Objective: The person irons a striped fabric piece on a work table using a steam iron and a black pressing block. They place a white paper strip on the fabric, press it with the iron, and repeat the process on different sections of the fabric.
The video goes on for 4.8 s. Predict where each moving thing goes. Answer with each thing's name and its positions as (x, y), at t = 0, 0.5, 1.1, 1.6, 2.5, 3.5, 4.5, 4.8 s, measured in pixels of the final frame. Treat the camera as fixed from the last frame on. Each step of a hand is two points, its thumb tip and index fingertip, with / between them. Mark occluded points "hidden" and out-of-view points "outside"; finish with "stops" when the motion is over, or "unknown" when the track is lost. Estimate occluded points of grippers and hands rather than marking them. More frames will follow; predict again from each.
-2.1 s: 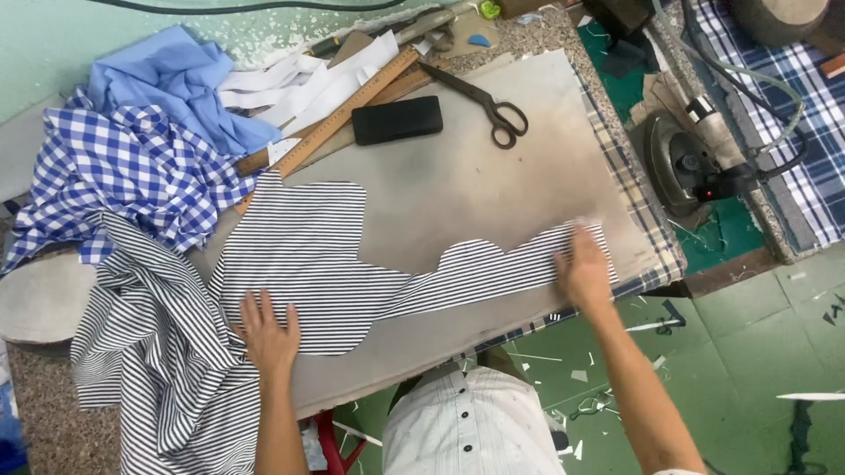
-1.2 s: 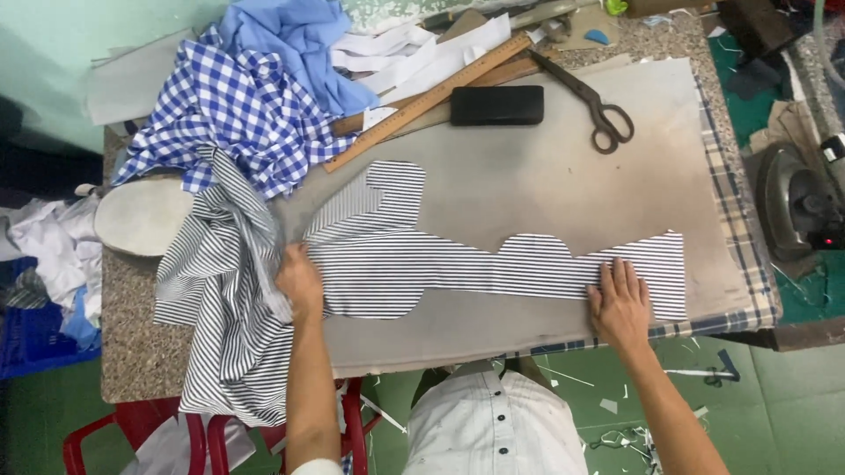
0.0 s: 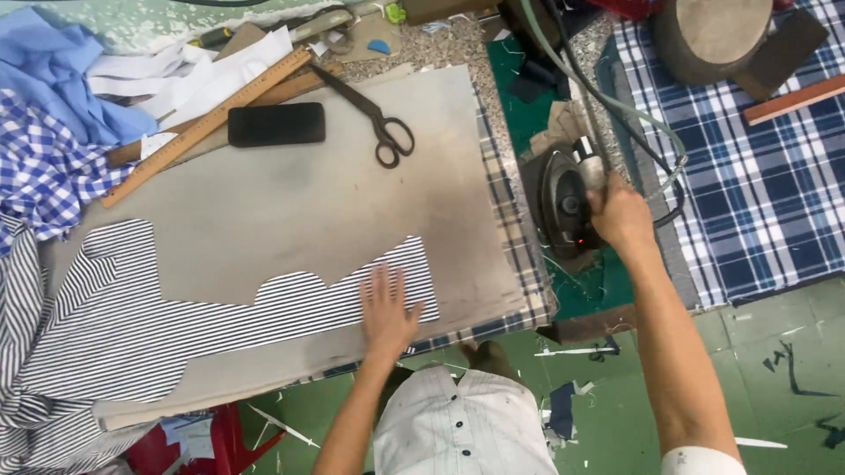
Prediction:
steam iron: (574, 198) (575, 199) (464, 246) (219, 338) (206, 332) (377, 265) (399, 230) (395, 217)
black pressing block: (277, 124) (277, 124) (277, 124) (277, 124) (277, 124) (277, 124) (277, 124) (287, 171)
left hand: (425, 300)/(403, 270) (502, 349)/(499, 335) (364, 311)/(344, 279) (107, 357)/(89, 348) (131, 356)/(94, 342) (251, 266)/(218, 242) (224, 147)/(220, 133) (281, 171)/(279, 135)
right hand: (585, 197)/(606, 178) (575, 172)/(585, 176) (464, 250)/(469, 211) (195, 354)/(219, 331) (154, 347)/(184, 318) (353, 260)/(384, 247) (392, 211)/(427, 219) (389, 196)/(423, 206)

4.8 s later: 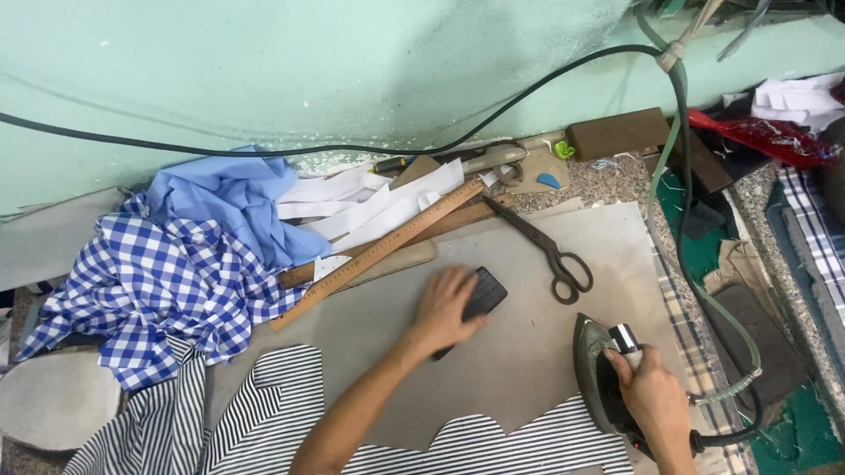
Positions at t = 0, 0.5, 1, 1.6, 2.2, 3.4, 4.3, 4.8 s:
steam iron: (611, 376) (612, 374) (613, 373) (611, 372) (613, 363) (643, 387) outside outside
black pressing block: (471, 306) (469, 336) (469, 336) (469, 336) (469, 336) (482, 332) (474, 338) (474, 338)
white paper strip: (403, 205) (403, 205) (410, 202) (388, 193) stops
left hand: (490, 319)/(476, 274) (389, 226)/(362, 206) (372, 214)/(360, 208) (435, 202)/(429, 186) (453, 185)/(456, 186) (492, 352)/(481, 326) outside outside
right hand: (608, 355)/(639, 365) (613, 353)/(644, 363) (613, 353)/(643, 354) (611, 354)/(639, 356) (607, 356)/(638, 356) (618, 356)/(636, 365) outside outside

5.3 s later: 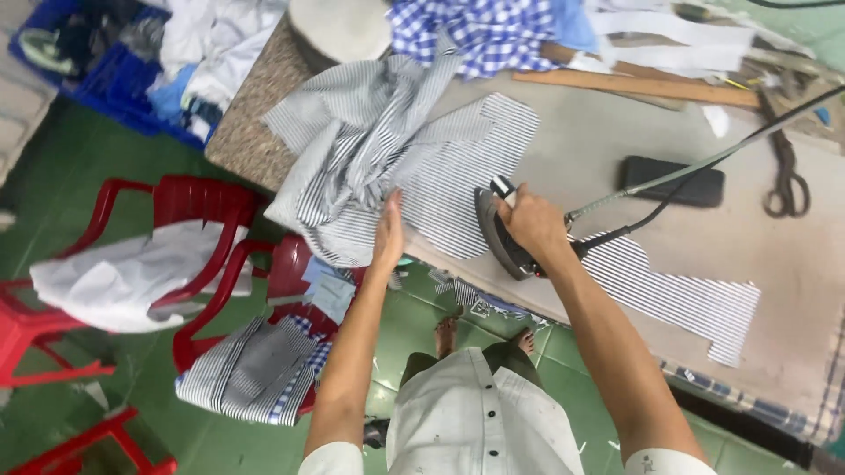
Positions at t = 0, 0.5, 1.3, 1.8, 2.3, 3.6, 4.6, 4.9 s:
steam iron: (508, 231) (638, 286) (839, 365) outside outside stops
white paper strip: (673, 34) (673, 34) (673, 34) (673, 34) (673, 34) (679, 33) (681, 270) (706, 276)
left hand: (391, 203)/(400, 188) (576, 258)/(562, 223) (764, 340)/(752, 297) (780, 352)/(764, 306) (690, 290)/(672, 251) (636, 32)/outside (579, 235)/(569, 232) (607, 228)/(608, 225)
right hand: (494, 202)/(519, 206) (655, 259)/(672, 272) outside outside (692, 315)/(705, 284) (642, 152)/(651, 146) (774, 280)/(757, 271) (821, 320)/(823, 315)

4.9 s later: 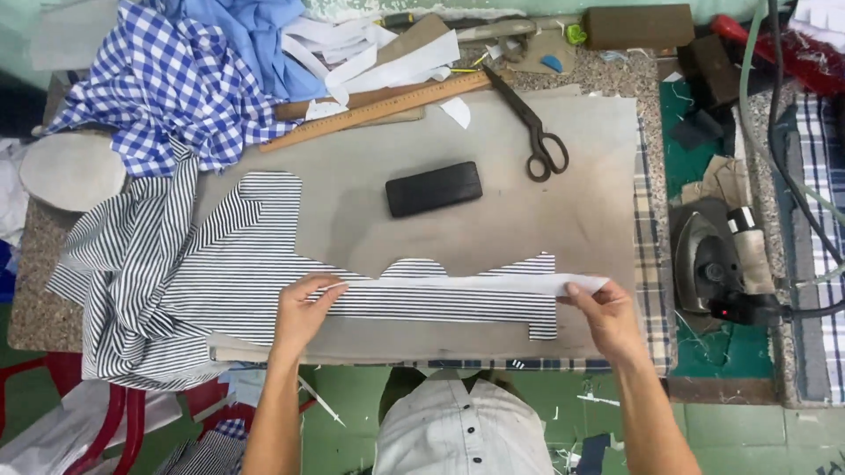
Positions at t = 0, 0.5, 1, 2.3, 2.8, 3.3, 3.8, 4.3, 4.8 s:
white paper strip: (469, 284) (420, 318) (402, 300) (399, 305) (421, 341) (422, 319) (418, 319) (419, 319) (411, 307)
left hand: (345, 288)/(344, 286) (295, 312)/(301, 309) (316, 294)/(316, 296) (312, 300)/(312, 300) (323, 327)/(320, 338) (386, 321)/(369, 302) (402, 309)/(385, 279) (333, 310)/(309, 292) (374, 339)/(352, 308)
right hand: (567, 289)/(571, 281) (528, 336)/(523, 326) (461, 340)/(467, 315) (438, 303)/(426, 274) (513, 365)/(514, 337) (479, 327)/(487, 303) (460, 341)/(463, 312) stops

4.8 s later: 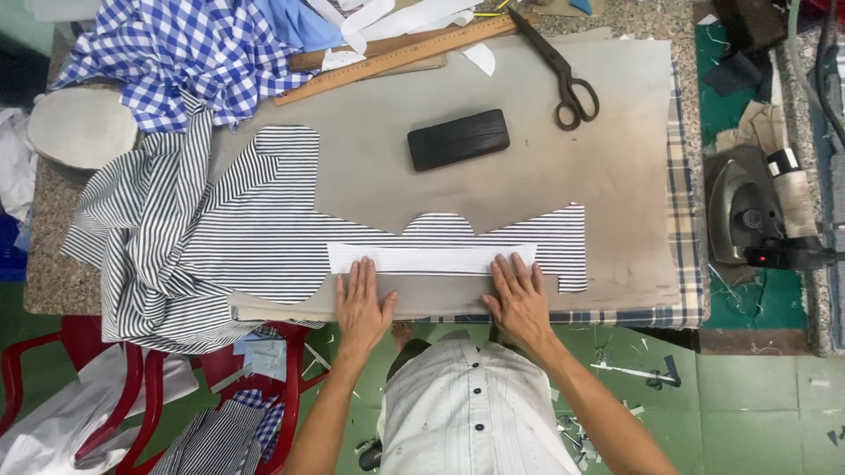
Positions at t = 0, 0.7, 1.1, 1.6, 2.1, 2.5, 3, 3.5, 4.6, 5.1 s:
left hand: (397, 293)/(373, 262) (393, 278)/(382, 260) (341, 248)/(307, 243) (403, 262)/(392, 244) (395, 256)/(392, 244) (395, 257)/(395, 251) (388, 259)/(383, 245) (404, 286)/(392, 259) stops
right hand: (482, 296)/(490, 263) (493, 285)/(499, 261) (494, 284)/(499, 261) (497, 283)/(499, 264) (497, 283)/(500, 265) (496, 283)/(499, 265) (499, 283)/(503, 264) (502, 288)/(513, 264) (505, 285)/(513, 262) (507, 284)/(518, 260)

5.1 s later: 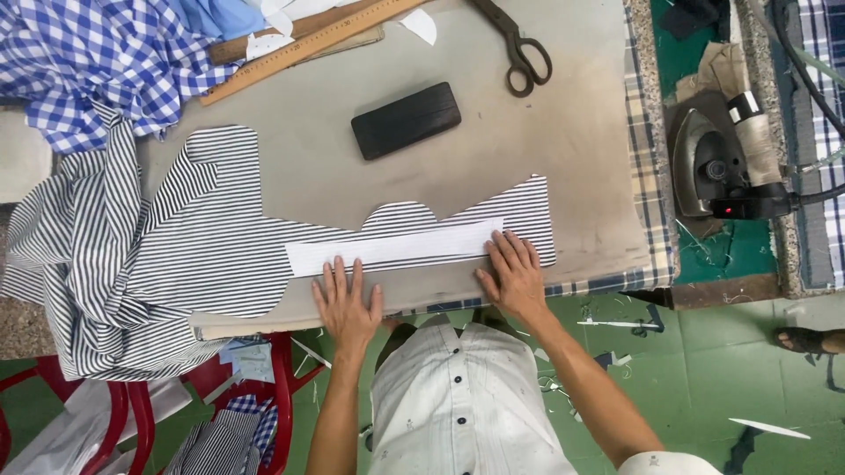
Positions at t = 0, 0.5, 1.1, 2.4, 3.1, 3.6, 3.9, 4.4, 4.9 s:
steam iron: (720, 161) (732, 157) (713, 163) (540, 234) (500, 231) (498, 235) (498, 235) (497, 236) (498, 226)
black pressing block: (405, 120) (405, 120) (405, 120) (405, 120) (405, 120) (412, 121) (392, 150) (330, 161) (330, 161)
left hand: (378, 285)/(360, 259) (455, 282)/(436, 254) (438, 300)/(411, 275) (435, 281)/(423, 245) (432, 282)/(422, 248) (412, 146)/(399, 105) (394, 177)/(377, 142) (469, 273)/(459, 230) (467, 274)/(453, 232)
right hand: (476, 270)/(485, 243) (728, 190)/(781, 164) (723, 135)/(728, 140) (541, 224)/(567, 212) (497, 206)/(525, 218) (496, 212)/(526, 221) (502, 213)/(528, 209) (493, 212)/(526, 216) (498, 205)/(528, 216)

